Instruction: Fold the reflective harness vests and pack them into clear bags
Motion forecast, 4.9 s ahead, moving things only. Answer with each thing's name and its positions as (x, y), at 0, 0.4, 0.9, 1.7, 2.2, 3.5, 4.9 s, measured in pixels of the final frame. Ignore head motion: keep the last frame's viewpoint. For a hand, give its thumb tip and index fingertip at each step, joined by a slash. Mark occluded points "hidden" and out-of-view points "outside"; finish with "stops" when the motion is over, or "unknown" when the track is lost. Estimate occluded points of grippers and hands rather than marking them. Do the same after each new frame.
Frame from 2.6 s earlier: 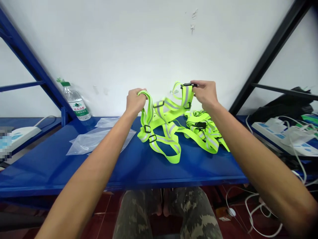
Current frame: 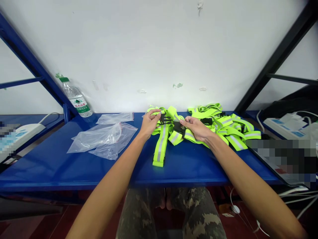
left hand: (164, 114)/(162, 112) (173, 123)/(172, 114) (175, 124)/(177, 118) (170, 121)/(169, 111) (167, 113)/(166, 110) (156, 110)/(158, 112) (157, 115)/(160, 115)
right hand: (180, 122)/(187, 123) (181, 125)/(186, 121) (179, 127)/(182, 119) (179, 122)/(175, 121) (178, 107)/(178, 112) (174, 124)/(174, 123) (177, 129)/(176, 135)

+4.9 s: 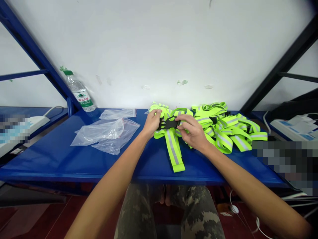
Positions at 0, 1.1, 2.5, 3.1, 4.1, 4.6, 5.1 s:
neon yellow reflective harness vest: (174, 131) (182, 125) (180, 117) (188, 103) (185, 112) (181, 107) (183, 105)
left hand: (161, 111)/(164, 112) (159, 119)/(163, 106) unknown
right hand: (180, 127)/(179, 132) (212, 117)/(202, 112) (183, 97)/(186, 98) (221, 52)/(221, 50) (216, 84)/(210, 77) (231, 81)/(228, 78) (233, 72)/(232, 73)

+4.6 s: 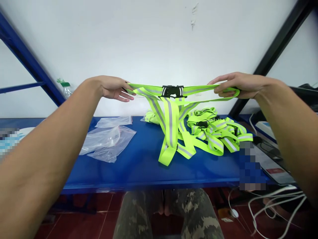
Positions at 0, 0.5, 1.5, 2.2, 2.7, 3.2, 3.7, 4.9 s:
neon yellow reflective harness vest: (174, 114) (176, 112) (175, 133) (174, 134) (170, 124) (162, 118) (158, 118) (161, 123)
left hand: (136, 92)/(136, 89) (137, 95)/(139, 92) (170, 122)/(170, 122) (174, 115)/(175, 113) (137, 68)/(135, 66) (127, 43)/(129, 42) (107, 46)/(109, 45) unknown
right hand: (214, 91)/(212, 88) (216, 83)/(216, 83) unknown

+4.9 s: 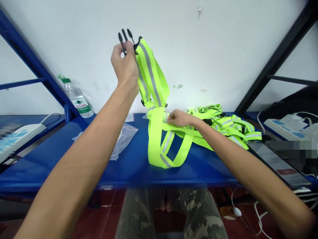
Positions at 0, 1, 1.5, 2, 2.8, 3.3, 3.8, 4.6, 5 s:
neon yellow reflective harness vest: (163, 119) (179, 127) (177, 125) (176, 128) (178, 127) (176, 126) (175, 123) (176, 131) (174, 132)
right hand: (168, 128)/(166, 123) (170, 101)/(164, 95) (165, 97)/(170, 94) (164, 104)/(164, 103) (187, 113)/(189, 107) (192, 93)/(189, 84) (185, 102)/(190, 101) (184, 106)/(188, 111) (181, 109)/(186, 110)

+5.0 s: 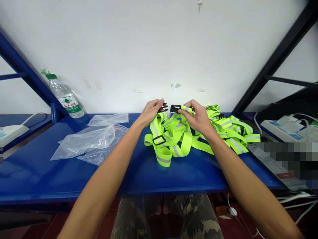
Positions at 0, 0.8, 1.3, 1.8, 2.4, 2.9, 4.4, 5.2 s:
neon yellow reflective harness vest: (171, 135) (166, 135) (166, 136) (166, 136) (165, 137) (168, 137) (170, 132) (171, 124)
left hand: (166, 98)/(166, 107) (165, 103)/(164, 111) (165, 105)/(163, 113) (166, 107)/(163, 116) (167, 112)/(168, 113) (166, 120)/(173, 106) (150, 102)/(157, 94) (142, 77)/(138, 74)
right hand: (179, 110)/(185, 111) (173, 121)/(171, 127) (174, 124)/(172, 129) (172, 124)/(171, 130) (170, 127)/(169, 133) (181, 120)/(171, 109) (186, 129)/(177, 118) (194, 115)/(195, 108)

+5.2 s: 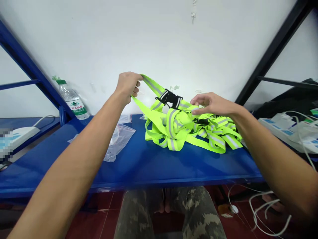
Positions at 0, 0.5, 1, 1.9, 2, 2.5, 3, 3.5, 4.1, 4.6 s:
neon yellow reflective harness vest: (170, 122) (171, 116) (165, 122) (174, 132) (174, 132) (169, 133) (168, 132) (162, 129) (166, 129) (168, 119)
left hand: (144, 81)/(141, 79) (135, 71)/(132, 76) (136, 81)/(134, 87) (184, 127)/(187, 123) (183, 129)/(185, 127) (165, 105)/(163, 102) (162, 114)/(162, 113) (168, 91)/(165, 87) (160, 118)/(158, 117) (145, 95)/(146, 88)
right hand: (190, 113)/(192, 107) (198, 104)/(203, 101) unknown

